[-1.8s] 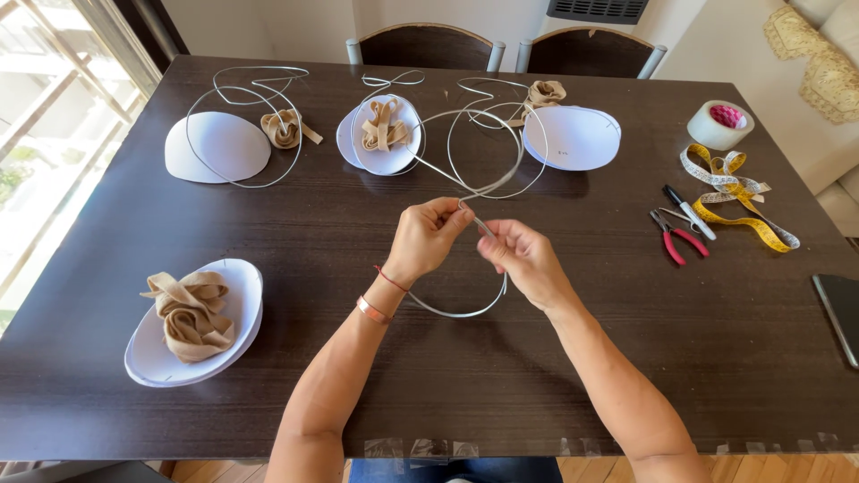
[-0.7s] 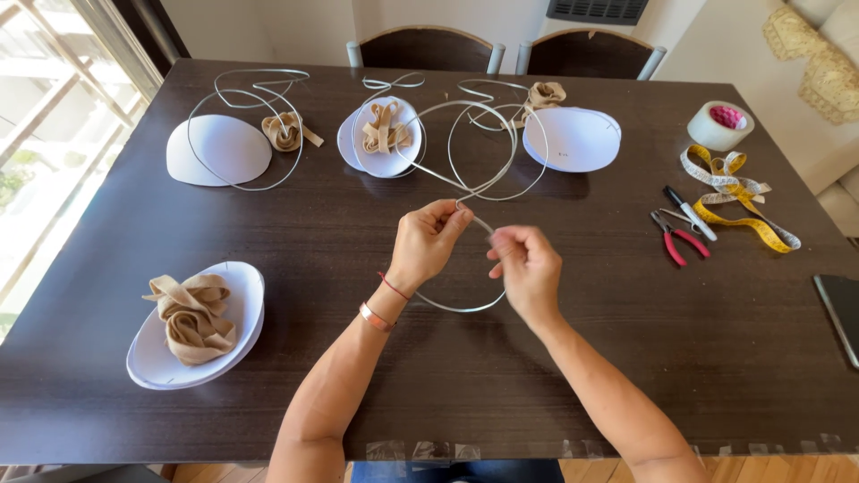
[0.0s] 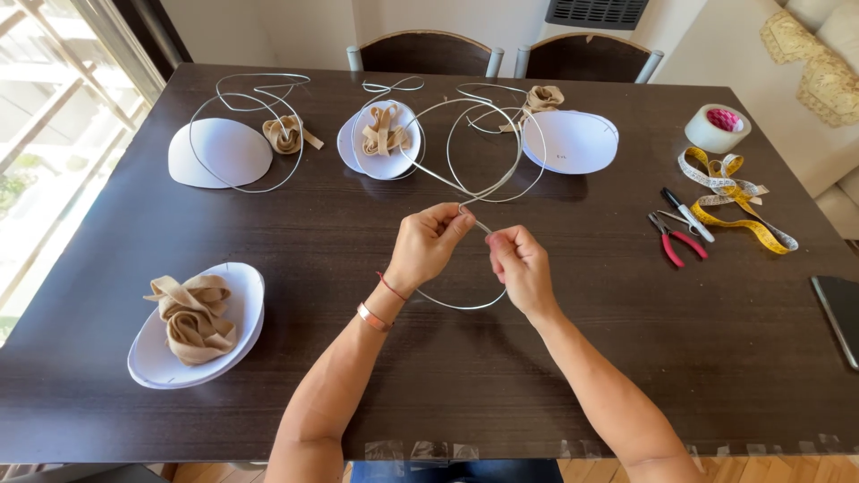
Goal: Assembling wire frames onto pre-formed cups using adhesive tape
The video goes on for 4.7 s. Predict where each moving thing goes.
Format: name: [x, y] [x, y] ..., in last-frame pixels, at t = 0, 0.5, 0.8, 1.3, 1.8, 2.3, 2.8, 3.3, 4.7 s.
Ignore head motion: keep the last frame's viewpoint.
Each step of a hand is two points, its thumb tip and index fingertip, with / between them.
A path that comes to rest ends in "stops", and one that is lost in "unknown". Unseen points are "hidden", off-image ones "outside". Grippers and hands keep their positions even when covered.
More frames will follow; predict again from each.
double-loop wire frame: [466, 207] [481, 220] [477, 252] [493, 244] [488, 246] [489, 248] [500, 238] stops
left hand: [467, 221]/[469, 220] [482, 232]/[479, 230] [480, 261]/[469, 258] [467, 270]/[467, 250] [473, 266]/[480, 276] [472, 268]/[479, 272] [447, 278]/[448, 275] [441, 285]/[440, 277] [441, 293]/[441, 293]
right hand: [495, 236]/[488, 241] [486, 250]/[477, 272] [508, 272]/[515, 247] [508, 267]/[499, 275] [500, 268]/[489, 260] [501, 271]/[490, 263] [515, 260]/[505, 267] stops

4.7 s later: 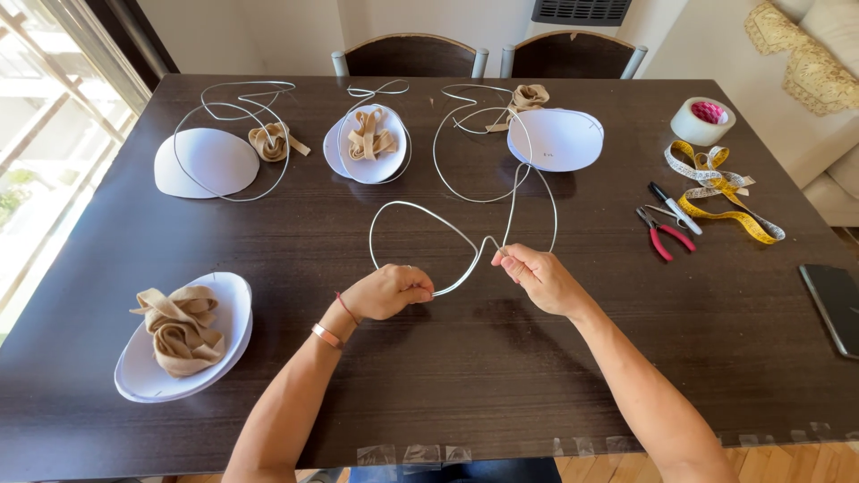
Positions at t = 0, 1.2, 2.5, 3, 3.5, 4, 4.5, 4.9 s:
double-loop wire frame: [487, 241] [455, 241] [488, 236] [491, 246] [488, 249] [462, 244] [450, 240] [472, 227]
white pre-formed cup: [183, 335] [183, 335] [183, 335] [183, 335] [152, 363] [181, 316] [280, 283] [234, 201]
white pre-formed cup: [188, 343] [188, 343] [188, 343] [188, 343] [154, 370] [185, 316] [218, 259] [245, 212]
bundle of beige fabric strips: [181, 327] [181, 327] [181, 327] [181, 327] [166, 349] [192, 315] [287, 286] [324, 272]
left hand: [429, 295]/[430, 295] [454, 224]/[458, 259] [384, 216]/[400, 211] [326, 239]/[311, 217] [204, 304]/[211, 286] [211, 281]/[213, 263] [265, 232]/[252, 222] [235, 185]/[213, 139]
right hand: [506, 259]/[498, 266] [459, 242]/[454, 238] [497, 238]/[496, 230] [495, 246]/[496, 251] [490, 245]/[493, 257] [466, 242]/[468, 245] [451, 235]/[455, 241] [473, 222]/[475, 233]

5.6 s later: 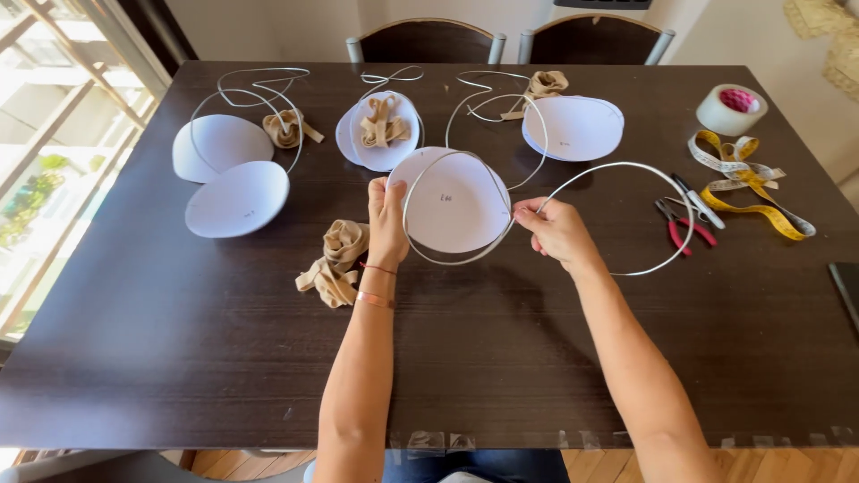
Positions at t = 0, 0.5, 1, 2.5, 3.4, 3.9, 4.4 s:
double-loop wire frame: [517, 213] [510, 211] [505, 216] [511, 226] [518, 194] [539, 196] [542, 198]
white pre-formed cup: [450, 200] [444, 203] [440, 209] [452, 239] [438, 233] stops
left hand: [397, 182]/[393, 188] [393, 185]/[394, 187] [383, 202]/[417, 187] [443, 217]/[443, 197] [456, 209]/[469, 223] [481, 222]/[496, 209] [479, 219]/[492, 214]
right hand: [518, 213]/[518, 207] [509, 214]/[509, 205] [503, 220]/[503, 212] [507, 233]/[511, 232] [507, 206]/[507, 197] [523, 207]/[530, 209] [501, 211]/[513, 208]

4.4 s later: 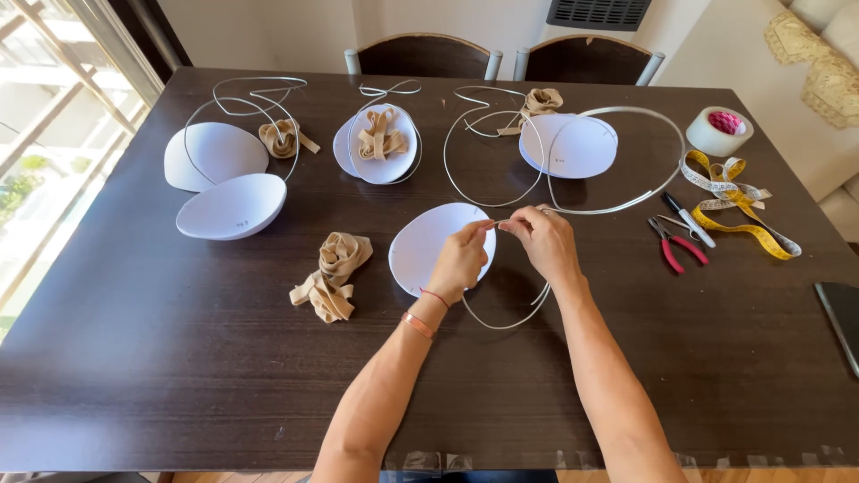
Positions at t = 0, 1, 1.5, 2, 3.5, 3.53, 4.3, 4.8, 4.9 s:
double-loop wire frame: [542, 211] [516, 219] [502, 221] [529, 211] [512, 233] stops
white pre-formed cup: [439, 250] [439, 250] [439, 250] [439, 250] [455, 235] stops
left hand: [479, 230]/[492, 225] [450, 214]/[461, 211] [419, 185]/[430, 189] [441, 215]/[402, 235] [419, 213]/[411, 216] [419, 212]/[411, 216] [406, 212]/[432, 201] [425, 218]/[432, 197] [420, 217]/[429, 196]
right hand: [501, 223]/[513, 220] [550, 241]/[541, 231] [496, 224]/[502, 226] [535, 212]/[533, 218] [511, 235]/[507, 236] stops

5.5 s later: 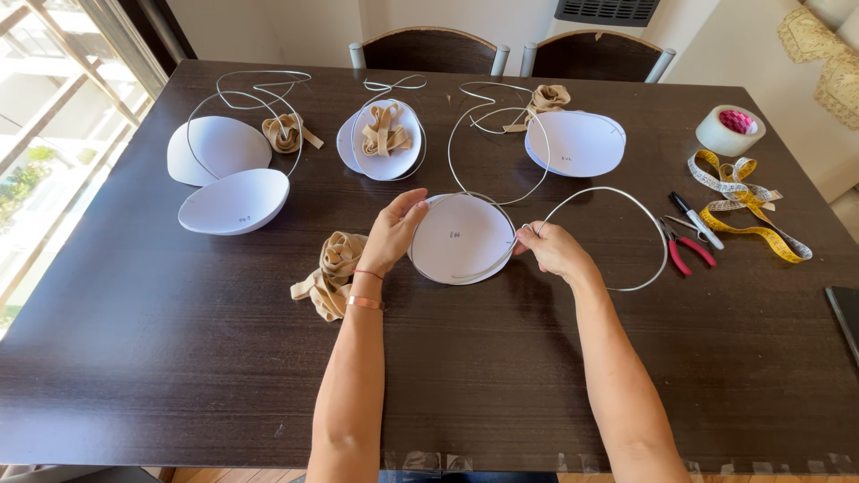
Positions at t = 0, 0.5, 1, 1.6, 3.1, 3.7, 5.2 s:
double-loop wire frame: [518, 233] [519, 246] [471, 202] [458, 206] [458, 236] [443, 233] [446, 233]
white pre-formed cup: [460, 237] [448, 228] stops
left hand: [429, 204]/[428, 190] [436, 219]/[439, 192] [455, 214]/[462, 214] [476, 229]/[471, 206] [492, 232]/[469, 246] [466, 221]/[454, 237] [500, 217]/[487, 189]
right hand: [520, 233]/[519, 245] [519, 247]/[519, 260] [525, 202]/[541, 200] [514, 225]/[507, 230] [491, 235]/[511, 246] [500, 230]/[505, 230] [512, 219]/[506, 232]

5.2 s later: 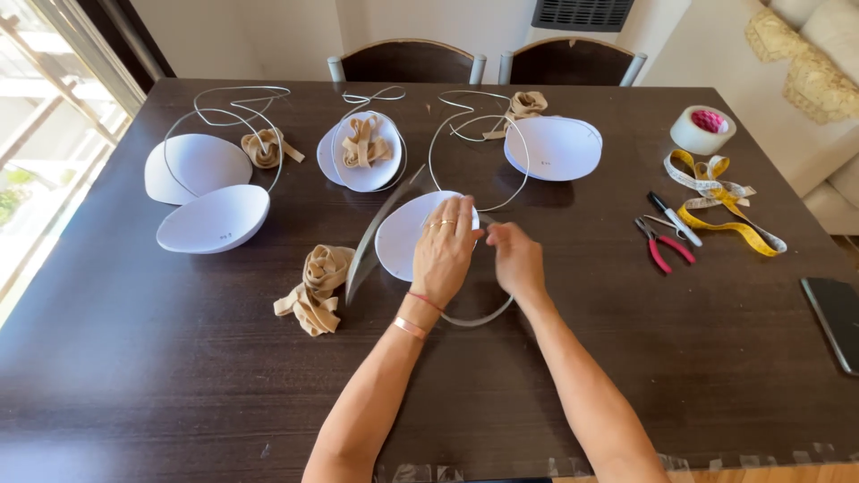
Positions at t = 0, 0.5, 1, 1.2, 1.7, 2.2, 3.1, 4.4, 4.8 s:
double-loop wire frame: [429, 241] [471, 195] [484, 225] [509, 203] [497, 204] [501, 232] [507, 220] [500, 243] [498, 242]
white pre-formed cup: [424, 236] [424, 236] [424, 236] [424, 236] [424, 236] [424, 236] [424, 236] [440, 243] [439, 243]
left hand: [482, 224]/[468, 196] [429, 208]/[438, 204] [430, 225]/[436, 228] [418, 199]/[427, 202] [385, 181]/[406, 185] [422, 195]/[434, 199] [405, 251]/[369, 269] [394, 208]/[407, 200] [397, 208]/[409, 201]
right hand: [495, 224]/[490, 238] [504, 212]/[485, 212] [484, 237]/[481, 236] [508, 211]/[509, 211] [498, 270]/[492, 271] [490, 237]/[501, 237] [502, 216]/[503, 231] [494, 242]/[496, 252] [493, 242]/[496, 254]

